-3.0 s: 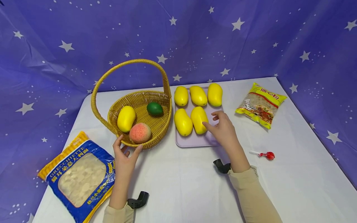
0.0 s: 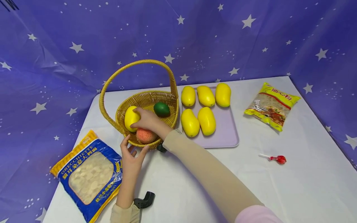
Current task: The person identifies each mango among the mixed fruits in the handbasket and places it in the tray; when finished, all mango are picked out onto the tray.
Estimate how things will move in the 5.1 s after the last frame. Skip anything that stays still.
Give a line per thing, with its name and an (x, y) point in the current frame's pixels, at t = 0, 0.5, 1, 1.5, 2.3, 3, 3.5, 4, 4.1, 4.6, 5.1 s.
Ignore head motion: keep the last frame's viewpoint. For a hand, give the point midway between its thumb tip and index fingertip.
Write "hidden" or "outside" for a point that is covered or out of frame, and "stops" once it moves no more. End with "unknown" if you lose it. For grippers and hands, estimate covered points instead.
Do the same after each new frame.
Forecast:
yellow mango: (132, 118) (132, 118) (132, 119) (132, 120) (132, 117) (138, 110) (149, 110) (167, 113) (172, 114) (202, 117) (223, 119)
right hand: (130, 118) (129, 117) (130, 117) (130, 118) (129, 115) (137, 109) (150, 110) (169, 114) (175, 114) (205, 117) (226, 118)

